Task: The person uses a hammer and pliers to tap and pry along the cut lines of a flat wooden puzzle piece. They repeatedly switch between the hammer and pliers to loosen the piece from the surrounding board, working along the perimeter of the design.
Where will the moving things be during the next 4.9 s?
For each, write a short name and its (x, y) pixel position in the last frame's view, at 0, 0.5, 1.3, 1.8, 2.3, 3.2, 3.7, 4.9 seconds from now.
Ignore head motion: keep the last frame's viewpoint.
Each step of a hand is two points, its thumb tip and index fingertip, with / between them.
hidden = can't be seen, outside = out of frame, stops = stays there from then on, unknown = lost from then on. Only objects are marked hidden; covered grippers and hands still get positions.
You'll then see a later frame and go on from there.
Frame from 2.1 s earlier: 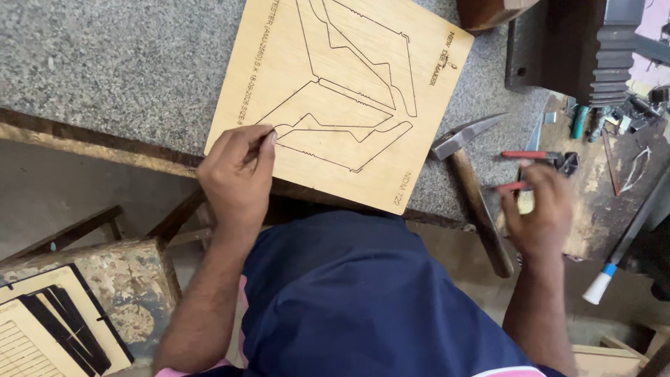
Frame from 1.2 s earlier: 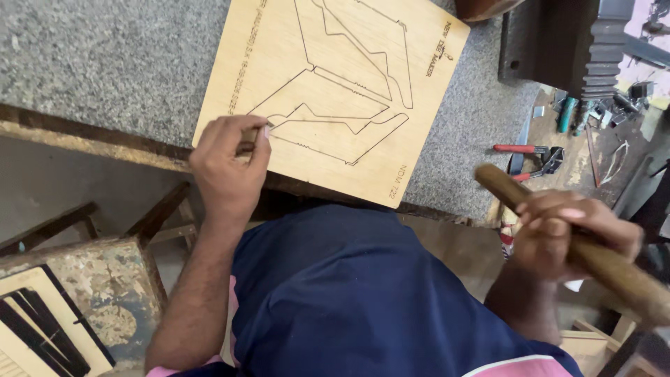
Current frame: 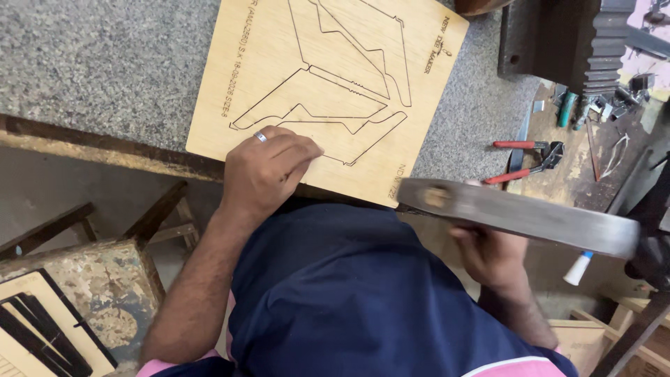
wooden-handled hammer: (502, 218) (423, 184) (406, 174) (411, 170) (399, 173) (357, 137) (335, 135) (340, 155)
left hand: (310, 153)/(314, 149) (311, 153)/(315, 151) (320, 162)/(317, 146) (289, 136)/(285, 131) (262, 124)/(256, 116) (262, 133)/(262, 124) (264, 134)/(234, 133) (173, 107)/(176, 96)
right hand: (443, 219)/(461, 186) (415, 208)/(412, 175) (404, 200)/(399, 172) (406, 200)/(405, 167) (399, 200)/(393, 165) (371, 171)/(360, 135) (346, 160)/(329, 128) (339, 174)/(318, 137)

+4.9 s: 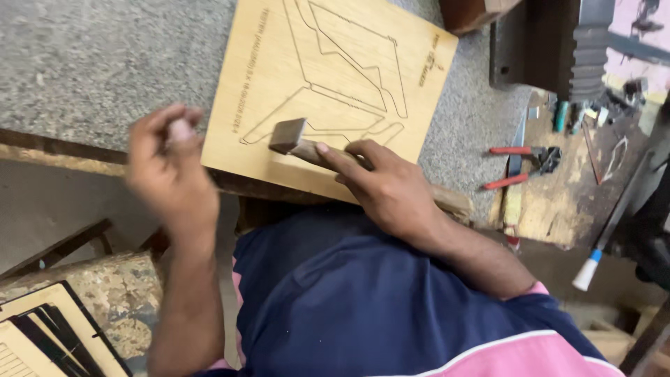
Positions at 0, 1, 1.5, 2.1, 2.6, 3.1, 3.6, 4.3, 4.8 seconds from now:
wooden-handled hammer: (340, 162) (442, 169) (565, 215) (545, 220) stops
red-handled pliers: (526, 164) (526, 164) (526, 164) (566, 174) (327, 123) (306, 134) (310, 154) (471, 208) (466, 213)
left hand: (188, 123)/(192, 113) (186, 111)/(186, 103) (209, 118)/(211, 106) (211, 106)/(210, 88) (212, 108)/(212, 85) (219, 107)/(222, 84) (229, 111)/(239, 92) (349, 200)/(352, 171) (365, 202)/(372, 195)
right hand: (341, 181)/(321, 147) (432, 194)/(444, 161) (552, 211)/(571, 205) (558, 177)/(573, 154) (344, 158)/(370, 27) (316, 165)/(322, 107) (326, 180)/(318, 140) (543, 228)/(583, 200) (535, 226)/(573, 176)

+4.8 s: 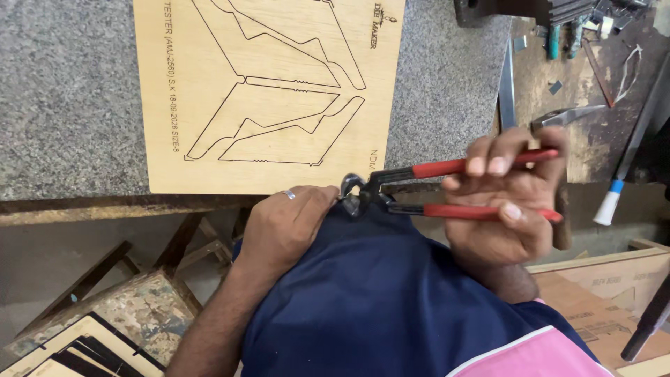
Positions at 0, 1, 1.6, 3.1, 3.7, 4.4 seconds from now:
laser-cut plywood board: (268, 81) (268, 81) (280, 83) (281, 104) (281, 87) (279, 85)
wooden-handled hammer: (559, 162) (559, 162) (558, 156) (473, 180) (369, 149) (345, 162)
red-handled pliers: (440, 191) (502, 101) stops
small flat metal strip: (342, 197) (77, 95) (77, 95) hidden hidden hidden
left hand: (326, 197)/(330, 189) (86, 146)/(60, 129) (227, 193)/(180, 175) (9, 170)/(26, 165) (24, 153)/(30, 150) (24, 142)/(29, 140)
right hand: (509, 206)/(554, 138) (497, 121)/(507, 106) (543, 163)/(567, 140) (435, 194)/(435, 170) (373, 174)/(372, 135) (354, 184)/(351, 147)

